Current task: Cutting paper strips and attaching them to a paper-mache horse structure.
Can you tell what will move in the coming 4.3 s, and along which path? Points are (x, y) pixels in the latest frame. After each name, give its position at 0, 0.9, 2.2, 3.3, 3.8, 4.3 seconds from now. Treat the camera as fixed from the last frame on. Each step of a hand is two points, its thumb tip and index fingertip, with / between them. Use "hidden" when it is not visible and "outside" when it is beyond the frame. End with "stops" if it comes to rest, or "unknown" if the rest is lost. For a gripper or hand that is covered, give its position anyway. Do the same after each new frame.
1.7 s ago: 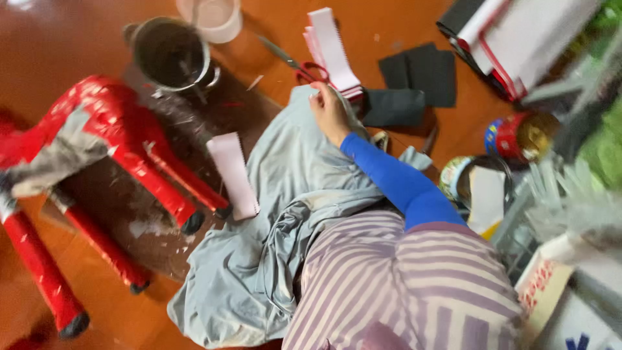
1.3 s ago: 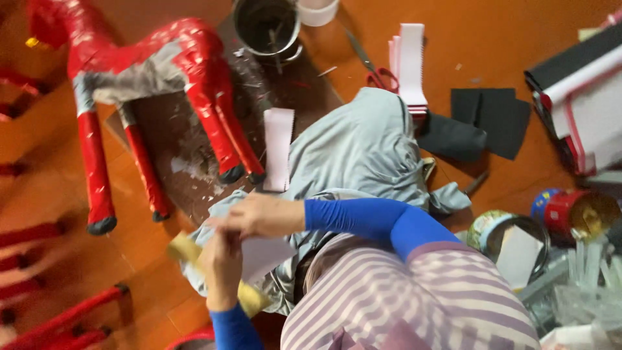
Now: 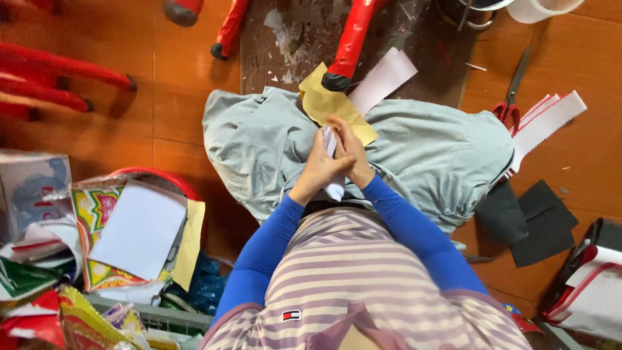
red paper-mache horse: (352, 34) (352, 34) outside (274, 42) (294, 38) (266, 28)
crumpled white paper sheet: (332, 160) (272, 163) (236, 150) (330, 95) (167, 140) (131, 257)
yellow paper sheet: (330, 104) (258, 125) (153, 224) stops
left hand: (354, 160)/(335, 128) (255, 168)/(252, 153) (237, 161)/(221, 151) (331, 104)/(327, 87) (164, 147)/(158, 140) (152, 205)/(105, 199)
right hand: (336, 130)/(334, 115) (285, 141)/(274, 124) (278, 24)/outside (391, 157)/(391, 120) (410, 128)/(411, 89) (409, 128)/(409, 79)

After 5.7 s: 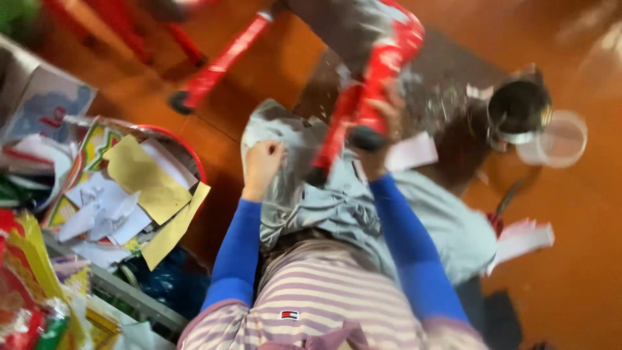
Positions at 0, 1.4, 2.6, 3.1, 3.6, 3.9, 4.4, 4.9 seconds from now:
red paper-mache horse: (360, 29) (354, 13) stops
red and white paper strip: hidden (421, 158) (406, 148) (396, 137) (386, 128) (385, 129) (380, 129) (381, 125)
bunch of serrated paper strips: (408, 154) (424, 150) (579, 235) (547, 238) stops
thin glue applicator stick: hidden hidden hidden (559, 121) (524, 115) (483, 126) (389, 123) (389, 175)
left hand: (285, 144)/(281, 150) (390, 164)/(391, 169) (388, 166)/(391, 168) (375, 154)/(373, 154) (377, 147)/(381, 145) (376, 151)/(381, 149) (372, 157)/(379, 151) (371, 152)/(377, 153)
right hand: (356, 118)/(379, 101) (423, 177)/(432, 167) (547, 242)/(578, 244) (531, 132)/(546, 124) (505, 144)/(496, 138) (482, 152)/(473, 145) (408, 148)/(404, 139) (406, 206)/(403, 196)

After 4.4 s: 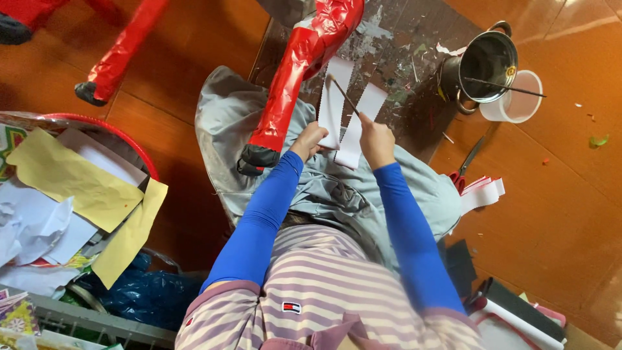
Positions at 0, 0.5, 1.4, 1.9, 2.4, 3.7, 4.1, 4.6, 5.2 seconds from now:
red paper-mache horse: (316, 24) (316, 24) (316, 24) (316, 24) (316, 24) outside outside outside outside
red and white paper strip: (334, 102) (335, 98) (335, 102) (347, 102) (361, 105) (364, 171) (377, 162) (420, 25) (434, 17)
thin glue applicator stick: (345, 96) (348, 153) (354, 80) (495, 88) (494, 113) stops
left hand: (328, 132)/(334, 126) (327, 127)/(332, 127) (327, 126)/(336, 128) (340, 114)/(354, 118) (352, 99)/(364, 100) outside (368, 109)/(350, 50) (369, 93)/(355, 41) (419, 12)/outside
right hand: (364, 122)/(360, 113) (366, 182)/(363, 173) (359, 118)/(355, 101) (484, 111)/(489, 101) (369, 142)/(365, 131) (389, 190)/(388, 183) (417, 159)/(417, 152) outside outside

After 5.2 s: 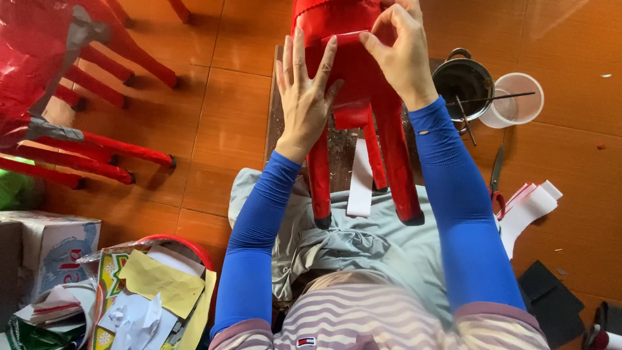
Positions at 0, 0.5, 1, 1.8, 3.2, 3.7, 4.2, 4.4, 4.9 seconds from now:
red paper-mache horse: (350, 49) (353, 53) (350, 57) (363, 63) (325, 22) (347, 58) (373, 126) (417, 97) (369, 96)
red and white paper strip: (354, 78) (354, 77) (350, 75) (359, 83) (318, 42) hidden hidden hidden hidden
left hand: (338, 81)/(334, 41) (345, 72)/(337, 31) (341, 74)/(333, 32) (346, 105)/(296, 49) (302, 123)/(314, 126) (336, 155)/(313, 136) (309, 141)/(295, 124) (289, 134)/(265, 116) (298, 153)/(289, 141)
right hand: (362, 36)/(379, 38) (368, 25)/(390, 8) (362, 63)/(358, 27) (354, 154)/(352, 134) (339, 87)/(335, 83) (335, 179)/(346, 125) (416, 215)/(402, 130) (403, 178)/(408, 143) (384, 151)/(389, 146)

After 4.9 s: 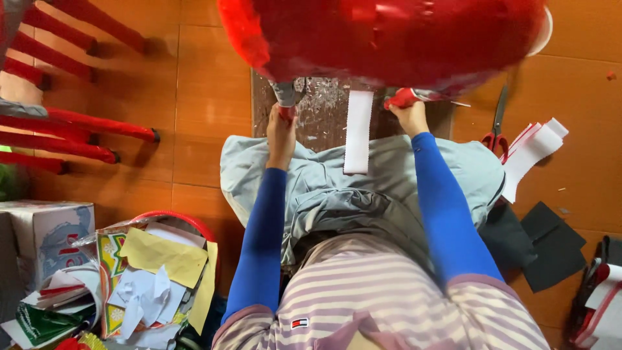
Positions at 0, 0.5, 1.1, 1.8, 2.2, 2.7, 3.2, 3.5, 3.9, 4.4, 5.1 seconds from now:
red paper-mache horse: (379, 34) (374, 36) (383, 20) stops
red and white paper strip: (359, 132) (359, 132) (363, 124) (348, 121) (347, 123) (344, 119) (341, 120) (344, 118) (352, 112) (347, 130) (302, 80)
thin glue applicator stick: hidden hidden hidden hidden hidden (379, 127) (351, 102) (374, 134) hidden hidden hidden
left hand: (295, 114)/(284, 100) (300, 113)/(281, 92) (355, 150)/(344, 140) (344, 145)/(344, 141) (348, 148)/(351, 144) (350, 141)/(353, 139) (346, 145)/(352, 143) (345, 142)/(353, 138) (352, 132)/(362, 129) (332, 132)/(349, 128) (261, 133)/(276, 124)
right hand: (390, 101)/(395, 94) (389, 99)/(397, 91) (416, 110)/(411, 110) (454, 68)/(462, 62) (476, 91)/(469, 89) (406, 154)/(402, 139) (368, 126)/(362, 114) (390, 156)/(384, 145) (442, 192)/(436, 178) (487, 82)/(489, 81) (317, 79)/(313, 78)

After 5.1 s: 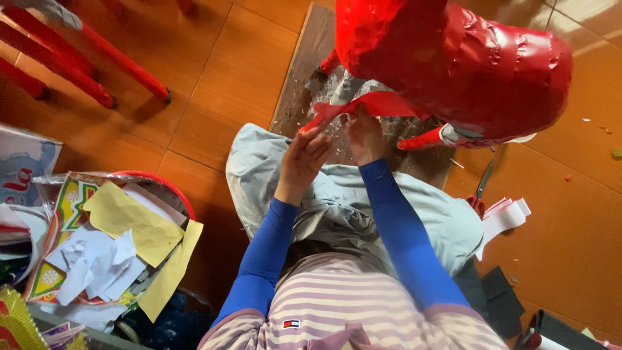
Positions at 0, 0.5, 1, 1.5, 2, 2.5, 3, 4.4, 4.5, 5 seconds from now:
red and white paper strip: (360, 104) (366, 94) (348, 107) (318, 102) (363, 126) (362, 107) (345, 104) (350, 111) (349, 116) hidden
left hand: (305, 136)/(323, 133) (356, 114)/(347, 90) (353, 108)/(348, 104) (318, 112)/(318, 105) (361, 146)/(359, 128) (364, 112)/(349, 106) (352, 112)/(349, 105) (367, 120)/(377, 97) (371, 128)/(376, 112) (377, 93)/(355, 71)
right hand: (365, 108)/(363, 105) (363, 93)/(358, 85) (349, 114)/(357, 93) (347, 110)/(352, 89) (349, 136)/(357, 125) (374, 103)/(369, 100) (347, 114)/(346, 105) (328, 125)/(335, 117) (321, 127)/(324, 122) (329, 121)/(329, 109)

